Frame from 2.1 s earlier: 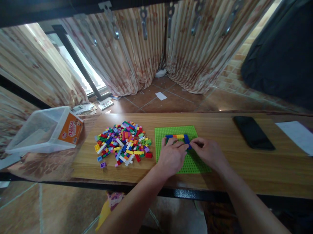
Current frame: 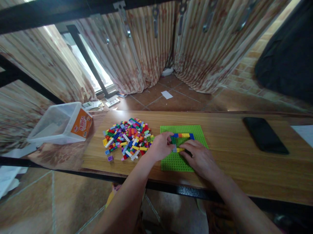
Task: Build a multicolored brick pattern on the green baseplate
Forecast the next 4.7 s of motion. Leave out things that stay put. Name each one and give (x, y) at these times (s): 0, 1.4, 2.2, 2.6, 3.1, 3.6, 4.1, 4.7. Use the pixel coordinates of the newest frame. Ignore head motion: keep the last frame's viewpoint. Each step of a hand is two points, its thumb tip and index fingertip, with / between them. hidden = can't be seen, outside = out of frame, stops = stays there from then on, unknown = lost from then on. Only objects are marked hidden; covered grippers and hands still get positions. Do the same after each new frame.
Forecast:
left hand: (173, 146)/(174, 136) (173, 153)/(173, 135) stops
right hand: (181, 151)/(178, 149) (181, 150)/(178, 149) (190, 152)/(191, 133) (191, 152)/(190, 133) stops

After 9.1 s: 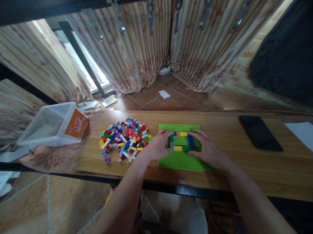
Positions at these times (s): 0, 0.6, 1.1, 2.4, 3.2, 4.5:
left hand: (169, 151)/(174, 135) (169, 151)/(174, 135) (171, 150)/(175, 135) (184, 147)/(174, 135) (150, 149)/(151, 146) (190, 146)/(187, 141)
right hand: (188, 151)/(187, 134) (188, 151)/(188, 132) (188, 149)/(188, 132) (189, 145)/(187, 134) (194, 139)/(190, 133) (183, 148)/(180, 141)

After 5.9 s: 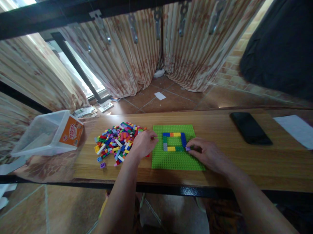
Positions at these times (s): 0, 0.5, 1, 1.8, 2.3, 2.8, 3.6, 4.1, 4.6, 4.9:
left hand: (156, 139)/(158, 139) (164, 142)/(165, 141) (173, 144)/(176, 144) (182, 145)/(182, 148) (180, 145)/(181, 148) (170, 136)/(173, 141) (158, 137)/(161, 138) (156, 138)/(160, 139) (164, 145)/(164, 137) (164, 146)/(164, 137)
right hand: (189, 150)/(186, 150) (185, 150)/(184, 150) (187, 150)/(185, 149) (187, 148)/(184, 147) (187, 148)/(185, 144) (192, 141)/(191, 140) (192, 139)/(191, 135) (186, 139)/(186, 136) (184, 141)/(184, 137) (183, 142)/(183, 137)

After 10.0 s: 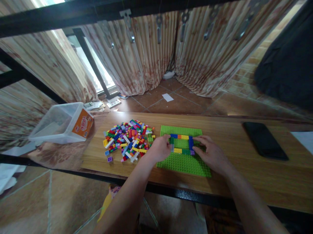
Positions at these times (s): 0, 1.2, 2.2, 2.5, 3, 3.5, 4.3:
green baseplate: (183, 149) (188, 153) (185, 153) stops
left hand: (170, 146)/(173, 141) (173, 146)/(177, 141) (178, 139)/(174, 139) (177, 138)/(174, 136) (174, 144)/(175, 137) (175, 157)/(179, 148) (174, 156)/(178, 154)

